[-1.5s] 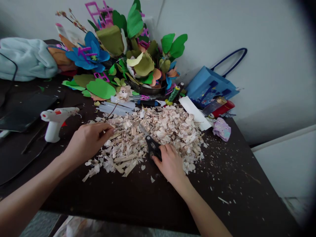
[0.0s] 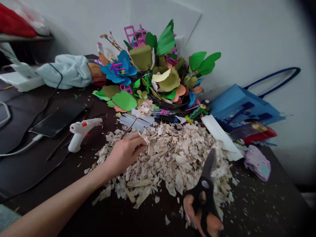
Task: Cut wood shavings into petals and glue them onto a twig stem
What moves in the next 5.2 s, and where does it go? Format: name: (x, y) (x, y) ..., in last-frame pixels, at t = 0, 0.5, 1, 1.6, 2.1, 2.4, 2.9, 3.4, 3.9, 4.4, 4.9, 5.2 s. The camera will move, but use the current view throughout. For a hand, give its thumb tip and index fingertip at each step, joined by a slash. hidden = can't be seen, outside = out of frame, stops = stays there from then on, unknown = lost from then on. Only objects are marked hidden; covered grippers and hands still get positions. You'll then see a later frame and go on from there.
black-handled scissors: hidden (223, 188) (255, 189) (275, 193) (272, 187) (268, 185) (269, 186) (270, 186) (266, 183) (259, 182) (205, 166) (175, 168)
pale wood shaving piece: hidden hidden hidden hidden hidden hidden hidden hidden (186, 152) (180, 140) (160, 148) (154, 141)
left hand: (144, 146)/(145, 149) (148, 151)/(145, 156) (150, 155)/(147, 156) (152, 157)/(152, 155) (164, 173)/(165, 169) (178, 181)/(177, 180) (180, 181)/(176, 180) (179, 158)/(176, 156) (187, 156)/(180, 155) (178, 146)/(173, 144) (157, 151)/(152, 150) (150, 146)/(147, 146)

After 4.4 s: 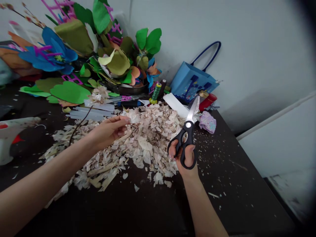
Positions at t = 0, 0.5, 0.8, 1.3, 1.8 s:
black-handled scissors: (188, 129) (159, 133) (137, 144) (127, 152) (121, 150)
pale wood shaving piece: (132, 117) (114, 130) (105, 124) (107, 128) (112, 133)
left hand: (131, 122)/(127, 123) (110, 133)/(106, 134) (102, 130)/(98, 131) (103, 131)/(100, 133) (108, 136)/(105, 139)
right hand: (190, 145)/(172, 145) (151, 144)/(153, 147) (139, 157)/(142, 157) (133, 164)/(135, 163) (126, 147)/(127, 144)

